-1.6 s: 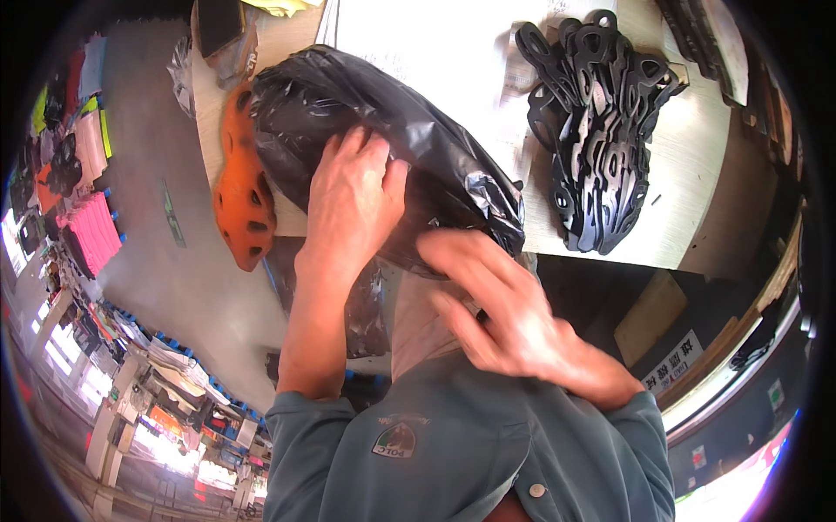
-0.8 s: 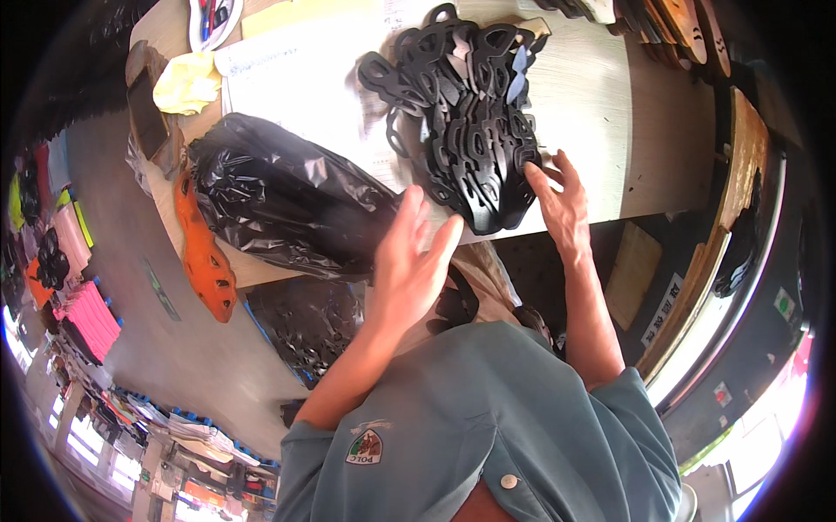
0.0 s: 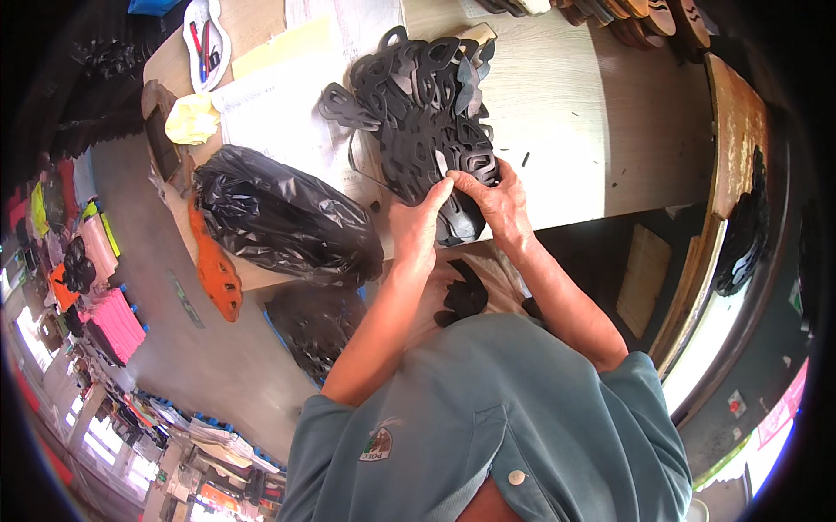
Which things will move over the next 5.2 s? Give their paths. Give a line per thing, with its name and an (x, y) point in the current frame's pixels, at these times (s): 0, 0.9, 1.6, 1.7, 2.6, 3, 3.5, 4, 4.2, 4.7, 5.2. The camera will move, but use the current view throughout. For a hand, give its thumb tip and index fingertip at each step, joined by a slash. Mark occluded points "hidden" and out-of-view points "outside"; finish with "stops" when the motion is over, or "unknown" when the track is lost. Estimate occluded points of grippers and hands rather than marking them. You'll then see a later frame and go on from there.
stack of black cut-out shoe uppers: (428, 130) (466, 155) (558, 252) (551, 250) (632, 107) (670, 82) (622, 167) (383, 462) (372, 481) (360, 479) (403, 456)
green air blow gun: hidden hidden hidden hidden hidden hidden hidden (642, 436) (591, 445) (552, 438) (572, 464)
left hand: (449, 180)/(425, 166) (415, 218)/(419, 205) (518, 252)/(558, 182) (526, 258)/(554, 189) (640, 142)/(643, 90) (697, 137)/(660, 39) (612, 258)/(602, 152) (344, 496)/(344, 453) (326, 491)/(350, 461) (333, 492)/(332, 466) (390, 466)/(384, 437)
right hand: (454, 174)/(473, 166) (501, 183)/(488, 174) (645, 238)/(553, 256) (664, 258)/(554, 265) unknown

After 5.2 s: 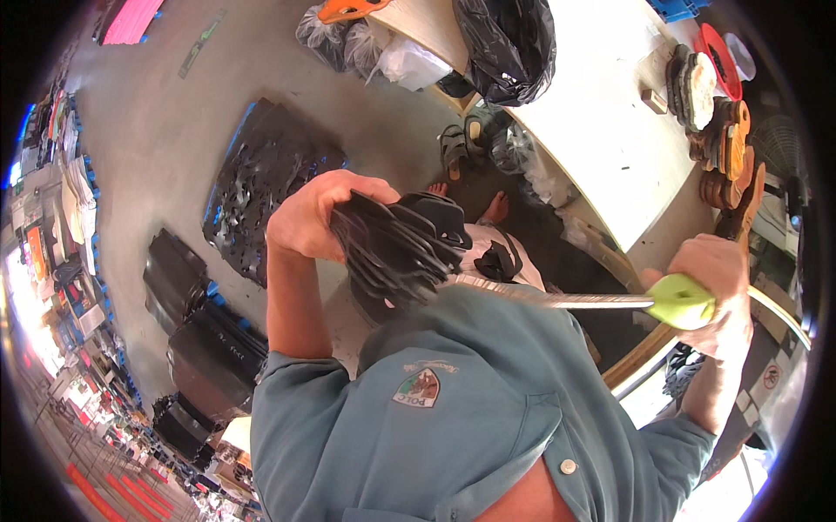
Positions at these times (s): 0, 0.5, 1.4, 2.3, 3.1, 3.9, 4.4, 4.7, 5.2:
stack of black cut-out shoe uppers: (398, 245) (334, 224) (432, 229) (324, 253) (383, 161) (418, 119) (477, 95) (492, 95) (594, 112)
green air blow gun: (679, 301) (637, 296) (697, 289) (605, 310) (667, 261) (636, 247) (642, 259) (624, 258) (710, 276)
left hand: (348, 256)/(387, 209) (314, 166)/(334, 174) (406, 250)/(432, 195) (260, 204)/(258, 185) (336, 142)/(340, 118) (386, 134)/(372, 100) (448, 101)/(437, 67) (471, 98)/(448, 66) (593, 110)/(575, 73)
right hand: (642, 288)/(678, 289) (619, 282)/(649, 284) (662, 270)/(697, 274) (613, 303)/(628, 295) (636, 247)/(660, 251) (632, 245)/(650, 244) (638, 257)/(652, 256) (629, 261)/(640, 260) (624, 258)/(664, 163)

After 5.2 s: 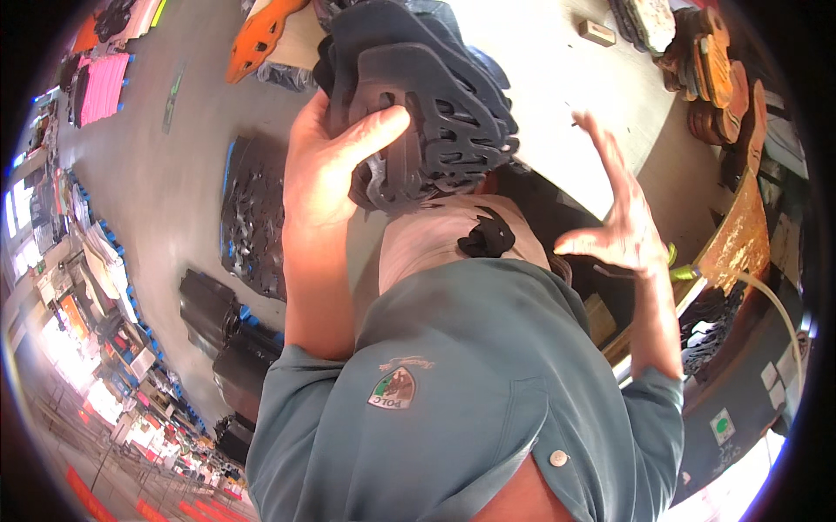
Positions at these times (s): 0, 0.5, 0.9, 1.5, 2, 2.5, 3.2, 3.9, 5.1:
stack of black cut-out shoe uppers: (411, 107) (499, 107) (575, 140) (593, 159) (589, 164) (529, 139) (443, 136) (366, 149) (343, 173)
green air blow gun: (679, 271) (679, 271) (679, 271) (679, 271) (679, 271) (667, 258) (573, 322) (203, 340) (167, 333)
left hand: (390, 115)/(381, 70) (475, 60)/(475, 48) (509, 104)/(544, 86) (506, 148)/(559, 122) (518, 151)/(560, 120) (428, 133)/(491, 100) (391, 157)/(420, 107) (328, 172)/(348, 121) (307, 206)/(318, 150)
right hand: (550, 251)/(587, 114) (506, 210)/(509, 121) (553, 224)/(570, 162) (590, 296)/(632, 166) (666, 297)/(676, 261) (674, 270)/(679, 248) (619, 344)/(621, 333) (604, 303)/(614, 257) (550, 303)/(565, 298)

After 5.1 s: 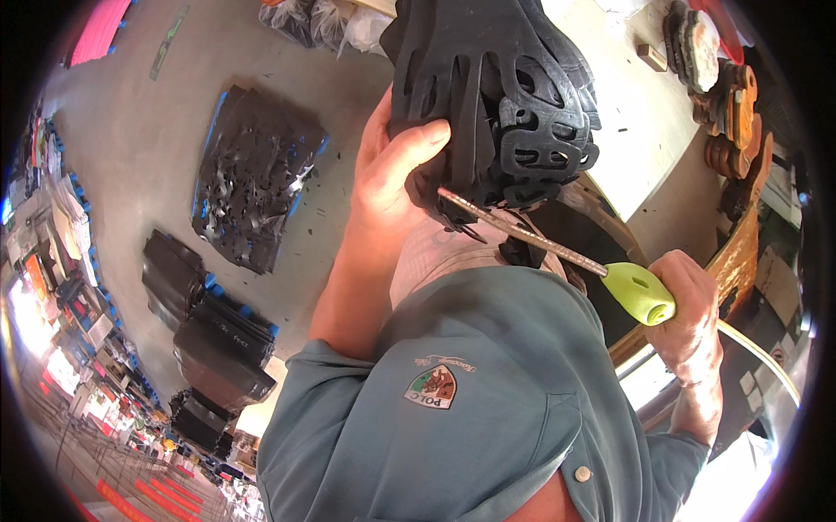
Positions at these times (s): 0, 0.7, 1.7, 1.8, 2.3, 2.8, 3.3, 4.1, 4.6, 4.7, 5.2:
stack of black cut-out shoe uppers: (490, 104) (450, 91) (375, 102) (374, 97) (340, 125) (343, 128) (323, 120) (506, 109) (580, 91) (577, 80) (547, 28)
green air blow gun: (639, 292) (650, 297) (710, 254) (674, 261) (696, 286) (684, 250) (665, 256) (605, 244) (694, 250) stops
left hand: (429, 130)/(452, 69) (368, 106)/(398, 66) (286, 100)/(327, 69) (284, 99)/(326, 65) (296, 67)/(348, 31) (299, 78)/(353, 39) (295, 93)/(337, 49) (446, 93)/(467, 51) (544, 47)/(541, 39) (554, 40)/(546, 32) (538, 2)/outside
right hand: (635, 287)/(656, 282) (656, 294)/(668, 287) (668, 263)/(688, 228) (655, 270)/(669, 240) (658, 282)/(680, 261) (671, 246)/(690, 240) (654, 241)/(674, 247) (614, 267)/(628, 221) (590, 190)/(574, 112) (572, 159)/(568, 101) (534, 79)/(531, 60)

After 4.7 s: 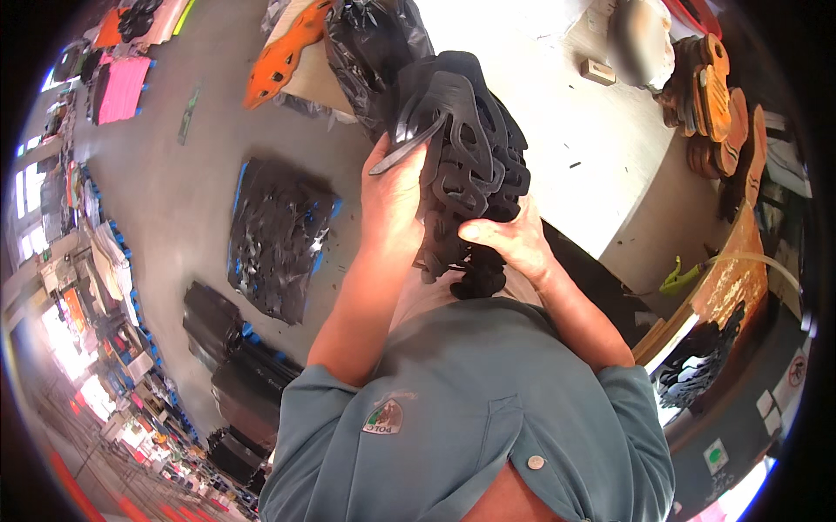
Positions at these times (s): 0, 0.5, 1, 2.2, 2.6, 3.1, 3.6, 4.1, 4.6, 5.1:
black plastic bag: (372, 55) (372, 55) (372, 55) (391, 84) (392, 91) (385, 68) (415, 76) (397, 68) (381, 68) (378, 65)
stack of black cut-out shoe uppers: (460, 150) (435, 103) (439, 90) (405, 40) (401, 51) (415, 81) (432, 85) (416, 78) (402, 71) (416, 96)
left hand: (419, 125)/(425, 113) (414, 84)/(413, 77) (335, 62)/(365, 65) (361, 64)/(358, 67) (359, 37)/(360, 41) (344, 3)/(347, 4) (365, 102)/(366, 100) (374, 142)/(368, 139) (342, 147)/(344, 123) (242, 129)/(256, 136)
right hand: (457, 231)/(471, 167) (425, 161)/(435, 136) (472, 97)/(454, 97) (402, 52)/(411, 39) (392, 65)/(400, 50) (391, 79)/(397, 66) (419, 54)/(422, 53) (422, 34)/(422, 38) (423, 37)/(424, 40) (443, 54)/(437, 55)

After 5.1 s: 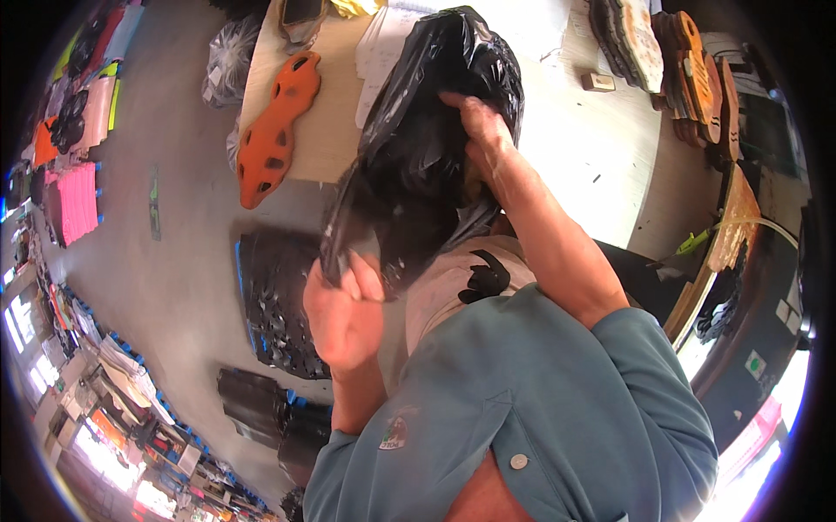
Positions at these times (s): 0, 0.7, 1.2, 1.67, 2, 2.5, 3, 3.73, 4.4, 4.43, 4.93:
black plastic bag: (425, 144) (557, 145) (606, 139) stops
stack of black cut-out shoe uppers: (438, 150) (543, 159) hidden hidden hidden hidden hidden hidden hidden hidden hidden
stack of black cut-out shoe uppers: (721, 300) (721, 300) (721, 300) (721, 300) (721, 306) (721, 309) (727, 316) (734, 298) (744, 329) (742, 329) (721, 330)
left hand: (340, 289)/(355, 287) (522, 242)/(538, 242) (626, 185)/(618, 151) (718, 293)/(715, 256) (721, 308)/(717, 287) (719, 318)/(716, 298) (731, 304)/(725, 301) (750, 299)/(744, 291) (750, 329)/(753, 300) (748, 330)/(751, 299) (719, 344)/(712, 309)
right hand: (458, 100)/(443, 97) (551, 113)/(569, 125) (653, 231)/(662, 203) (700, 331)/(710, 332) (696, 325)/(708, 327) (700, 327)/(709, 327) (699, 350)/(727, 339) (722, 307)/(750, 310) (731, 344)/(775, 308) (731, 340)/(774, 305) (709, 353)/(728, 287)

